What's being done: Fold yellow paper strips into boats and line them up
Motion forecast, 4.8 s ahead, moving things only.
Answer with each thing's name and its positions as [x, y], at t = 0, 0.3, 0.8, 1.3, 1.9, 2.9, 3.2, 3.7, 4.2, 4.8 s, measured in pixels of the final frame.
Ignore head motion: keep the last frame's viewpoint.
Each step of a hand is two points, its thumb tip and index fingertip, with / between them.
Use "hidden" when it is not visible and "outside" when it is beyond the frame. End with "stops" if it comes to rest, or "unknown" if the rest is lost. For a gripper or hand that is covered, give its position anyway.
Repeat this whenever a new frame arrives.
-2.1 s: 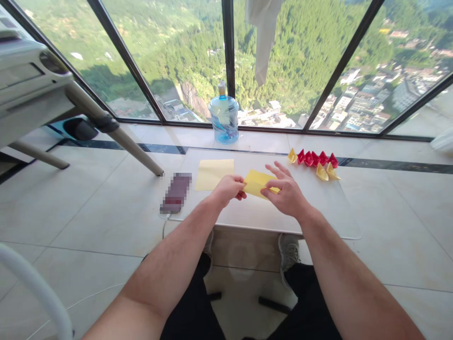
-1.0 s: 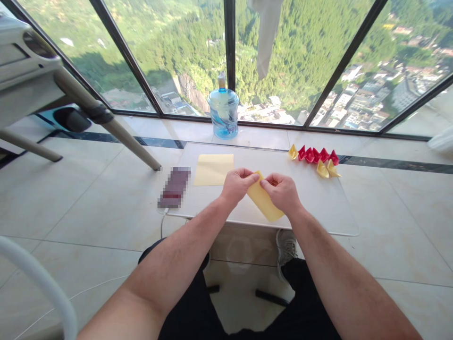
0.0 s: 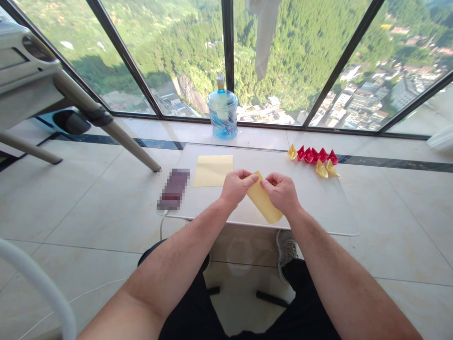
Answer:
folded yellow paper: [263, 198] [263, 198] [263, 198] [263, 198] [264, 205] [263, 202] [265, 197] [266, 193] [265, 191] [269, 182]
right hand: [262, 181]/[265, 188] [262, 180]/[265, 187] [262, 180]/[265, 187] [262, 180]/[265, 188] [265, 176]/[266, 182] [268, 174]/[269, 181] [271, 172]/[273, 179] [274, 171]/[275, 177] [278, 169]/[278, 174] [287, 165]/[287, 169]

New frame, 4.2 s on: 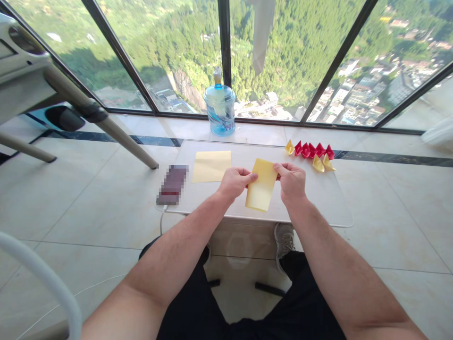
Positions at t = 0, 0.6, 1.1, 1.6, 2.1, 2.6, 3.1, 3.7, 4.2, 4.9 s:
folded yellow paper: [262, 185] [266, 177] [272, 172] [267, 168] [255, 188] [258, 182] [257, 190] stops
left hand: [260, 175]/[253, 179] [260, 179]/[254, 184] [257, 172]/[252, 168] [249, 172]/[250, 178] [254, 179]/[252, 185] [240, 171]/[239, 175] [255, 180]/[254, 184] [251, 178]/[251, 182] [251, 188]/[255, 186] [253, 191]/[258, 183]
right hand: [274, 163]/[275, 168] [284, 160]/[284, 164] [291, 157]/[292, 162] [288, 159]/[289, 162] [257, 181]/[258, 186] [274, 175]/[277, 181] [261, 182]/[263, 187] [260, 180]/[265, 186] [263, 182]/[265, 185] [263, 186]/[257, 187]

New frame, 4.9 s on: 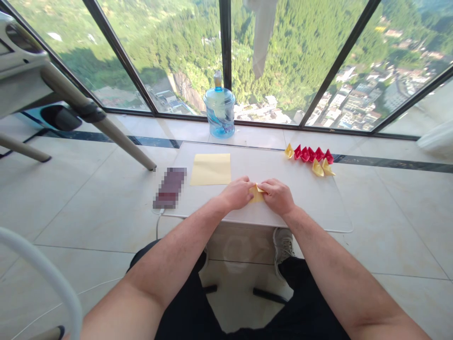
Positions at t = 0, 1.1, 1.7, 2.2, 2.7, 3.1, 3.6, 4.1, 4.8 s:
right hand: [263, 190]/[256, 190] [264, 192]/[257, 190] [265, 193]/[256, 192] [266, 194]/[255, 191] [266, 194]/[255, 191] [265, 194]/[255, 193] [263, 195]/[258, 197] stops

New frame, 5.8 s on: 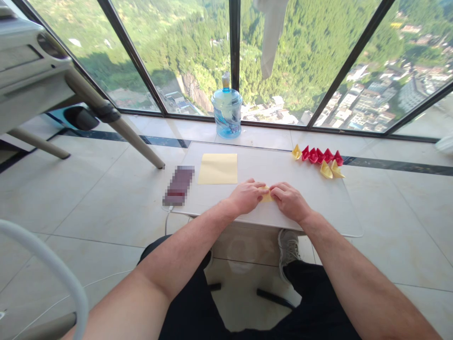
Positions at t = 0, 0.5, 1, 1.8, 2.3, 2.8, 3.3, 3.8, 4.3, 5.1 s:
left hand: [262, 195]/[270, 194] [263, 196]/[269, 194] [262, 196]/[267, 195] [263, 196]/[264, 196] [262, 195]/[261, 195] [262, 197]/[269, 194] [263, 196]/[268, 197] [262, 197]/[262, 201] [257, 199]/[265, 200] [262, 202]/[271, 192]
right hand: [272, 194]/[270, 199] [273, 193]/[270, 198] [270, 191]/[267, 194] [269, 196]/[264, 198] [271, 198]/[262, 198] [271, 198]/[263, 199] [271, 197]/[264, 200] [280, 197]/[275, 202] [288, 196]/[280, 194] [276, 198]/[268, 195]

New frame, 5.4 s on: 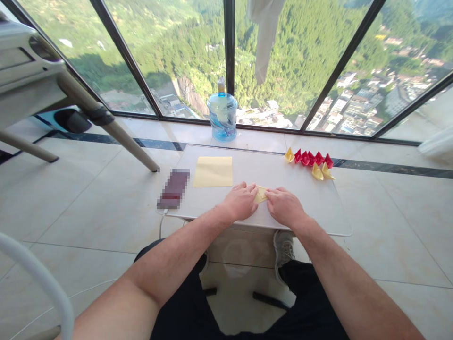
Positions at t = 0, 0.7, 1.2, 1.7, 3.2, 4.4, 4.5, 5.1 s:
folded yellow paper: [260, 195] [259, 187] [261, 188] [264, 187] [258, 186] stops
left hand: [258, 204]/[258, 191] [255, 200]/[258, 198] [257, 202]/[258, 197] [260, 205]/[260, 192] [256, 205]/[261, 200] [255, 206]/[259, 201] [255, 206]/[260, 201] [256, 206]/[263, 194]
right hand: [269, 200]/[265, 197] [262, 202]/[262, 198] [269, 195]/[269, 187] [274, 181]/[280, 177] [267, 185]/[267, 186] stops

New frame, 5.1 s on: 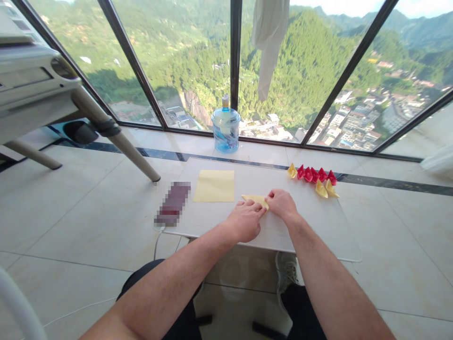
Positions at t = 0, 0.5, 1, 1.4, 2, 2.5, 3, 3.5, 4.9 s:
folded yellow paper: [260, 201] [260, 201] [262, 201] [263, 202] [265, 202] [264, 202] [261, 206] [261, 208] [260, 213]
left hand: [258, 224]/[266, 212] [259, 224]/[268, 210] [260, 225]/[268, 210] [259, 225]/[267, 211] [259, 224]/[268, 211] [256, 217]/[266, 213] [258, 209]/[256, 197] [257, 213]/[254, 201] [245, 205]/[248, 206]
right hand: [267, 198]/[268, 200] [268, 198]/[268, 201] [270, 201]/[276, 194] [277, 197]/[282, 193] [274, 203]/[275, 204] [263, 216]/[272, 204] [266, 209]/[266, 199] [265, 212]/[264, 202] [276, 206]/[274, 206]

